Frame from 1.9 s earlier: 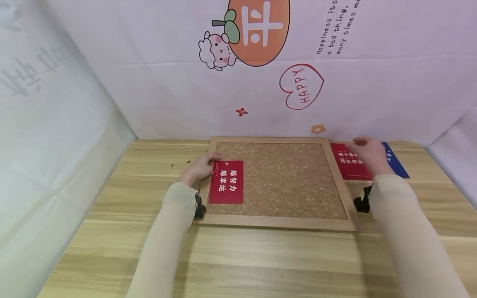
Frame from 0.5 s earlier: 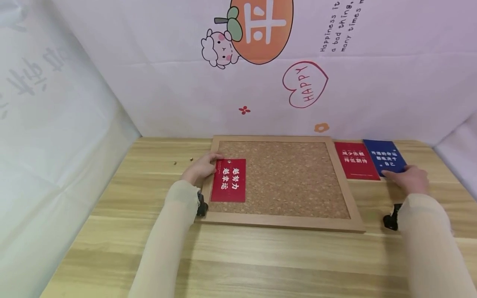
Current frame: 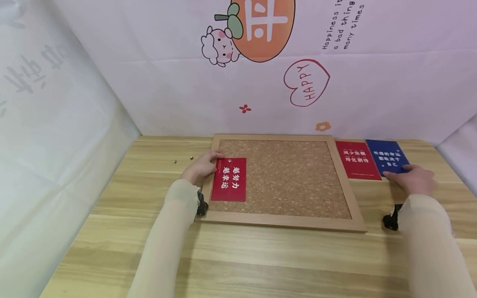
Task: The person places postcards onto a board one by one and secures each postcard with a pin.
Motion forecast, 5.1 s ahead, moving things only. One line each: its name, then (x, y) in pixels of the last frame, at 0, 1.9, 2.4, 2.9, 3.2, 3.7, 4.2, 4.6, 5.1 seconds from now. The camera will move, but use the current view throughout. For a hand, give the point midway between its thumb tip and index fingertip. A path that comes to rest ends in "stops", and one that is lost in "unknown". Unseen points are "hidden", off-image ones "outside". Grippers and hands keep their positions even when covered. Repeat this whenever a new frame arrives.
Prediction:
blue postcard with white text: (389, 157) hidden (395, 143) (394, 145) (384, 144) (356, 147) (326, 152) (309, 156) (291, 163)

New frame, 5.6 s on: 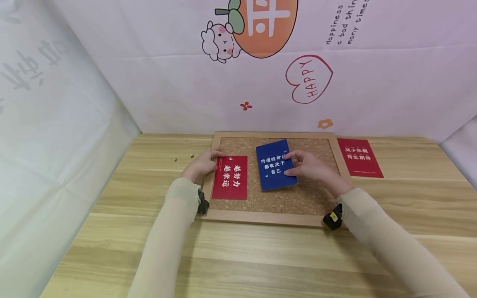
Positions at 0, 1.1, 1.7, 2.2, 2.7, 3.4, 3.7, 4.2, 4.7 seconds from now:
right hand: (289, 165) (286, 172) (288, 175) (287, 176) (286, 174) stops

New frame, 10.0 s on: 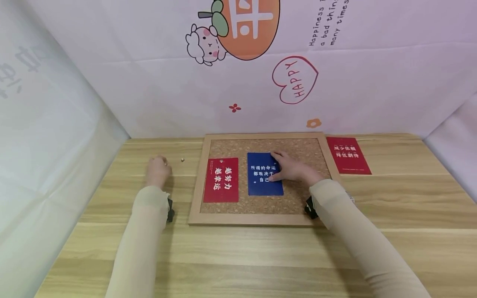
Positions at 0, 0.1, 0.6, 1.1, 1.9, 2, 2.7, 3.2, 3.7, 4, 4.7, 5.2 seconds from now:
small metal pushpin: (165, 163) (166, 163) (168, 163) (169, 162) (202, 140) (208, 138) (244, 142) (256, 149) (262, 152) stops
left hand: (171, 164) (171, 164) (173, 165) (176, 163) (208, 140) (214, 138) (250, 142) (260, 148) (266, 150) stops

